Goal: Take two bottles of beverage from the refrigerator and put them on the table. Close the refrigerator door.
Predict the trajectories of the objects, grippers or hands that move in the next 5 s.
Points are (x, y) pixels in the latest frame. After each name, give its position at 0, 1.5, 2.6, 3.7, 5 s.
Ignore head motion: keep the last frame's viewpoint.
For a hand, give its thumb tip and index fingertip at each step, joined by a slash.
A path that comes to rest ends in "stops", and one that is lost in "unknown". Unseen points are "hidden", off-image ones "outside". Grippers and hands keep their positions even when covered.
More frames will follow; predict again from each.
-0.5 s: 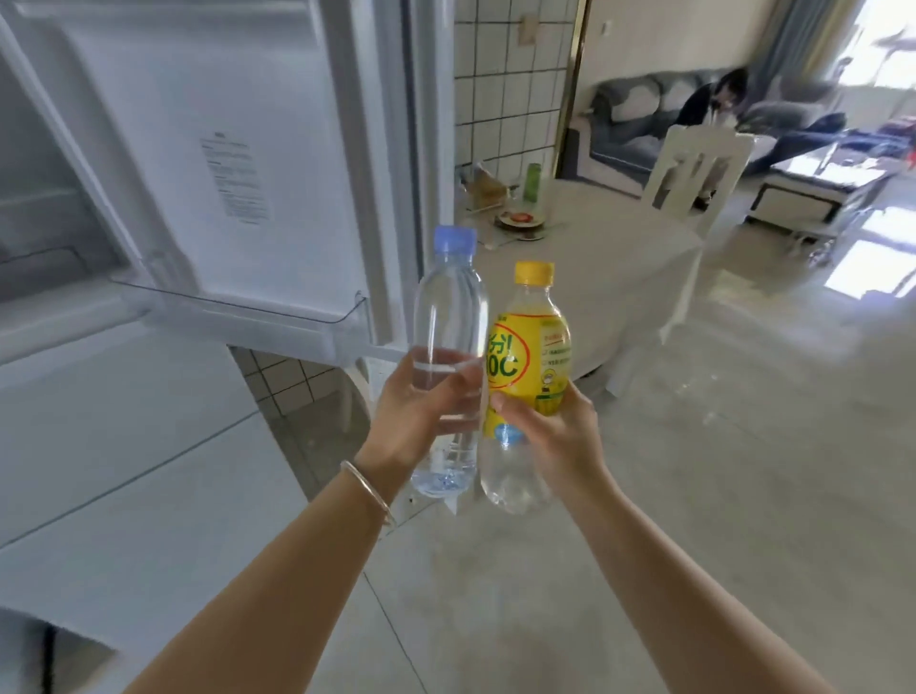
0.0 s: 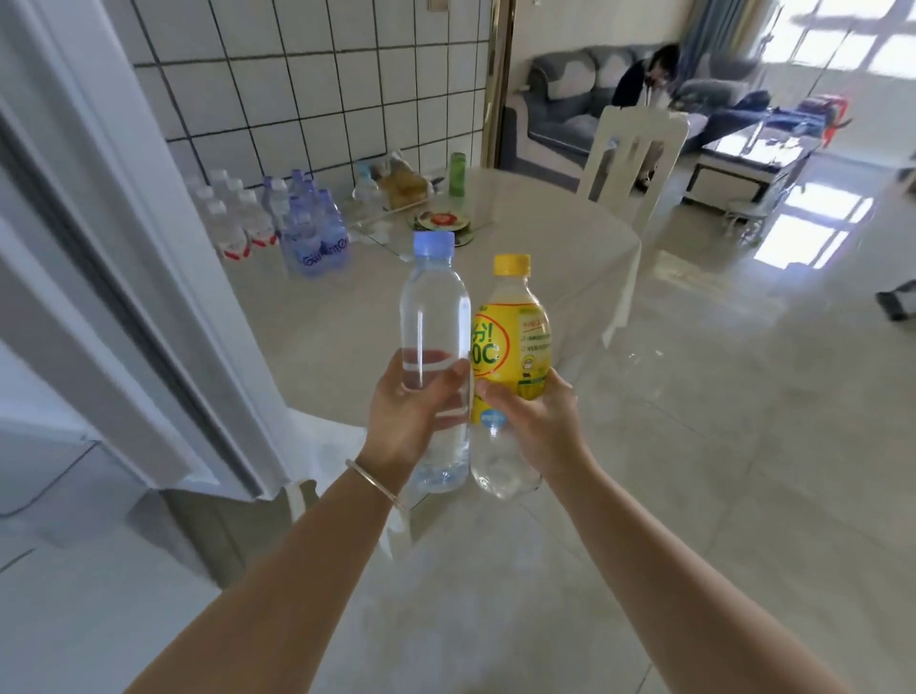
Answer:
clear water bottle with blue cap: (435, 363) (269, 222) (250, 267) (253, 254) (253, 254)
bottle with yellow label and cap: (510, 375) (302, 219) (284, 255) stops
left hand: (464, 366)/(448, 362) (294, 223)/(274, 248) (278, 280)/(255, 277) (285, 245)/(239, 235) (0, 329)/outside
right hand: (479, 382)/(482, 363) (294, 236)/(299, 232) (274, 276)/(283, 261) (304, 203)/(287, 192) (101, 454)/outside

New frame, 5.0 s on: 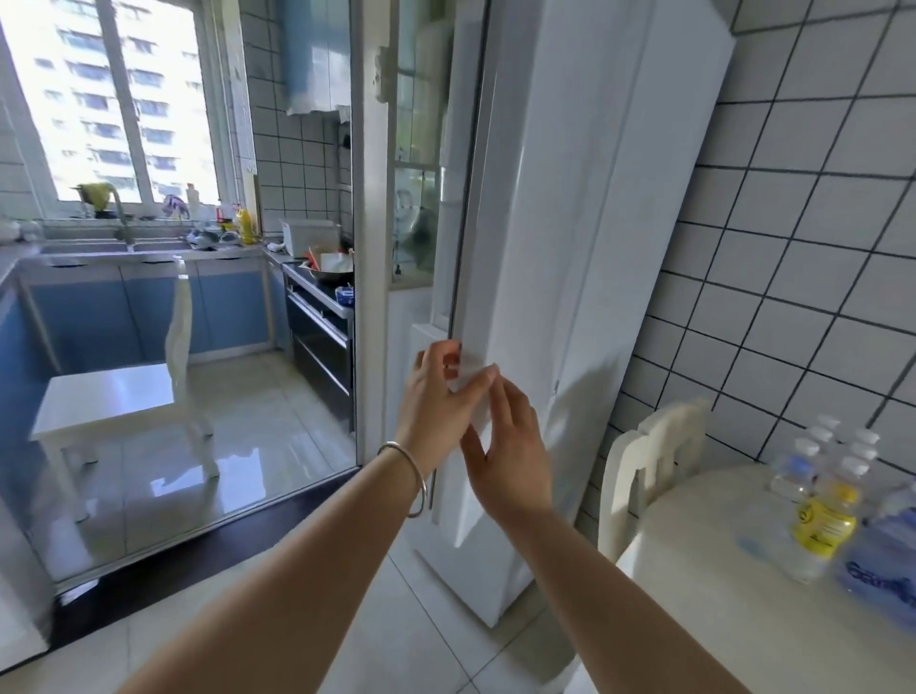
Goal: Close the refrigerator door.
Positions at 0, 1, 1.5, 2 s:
white upper refrigerator door: (527, 243) (454, 195) (474, 203) (493, 190)
left hand: (492, 363)/(465, 344) (340, 245)/(336, 259) (380, 236)/(376, 246) (412, 231)/(406, 241)
right hand: (460, 417)/(489, 365) (402, 282)/(426, 234) (431, 271)/(452, 235) (450, 273)/(470, 236)

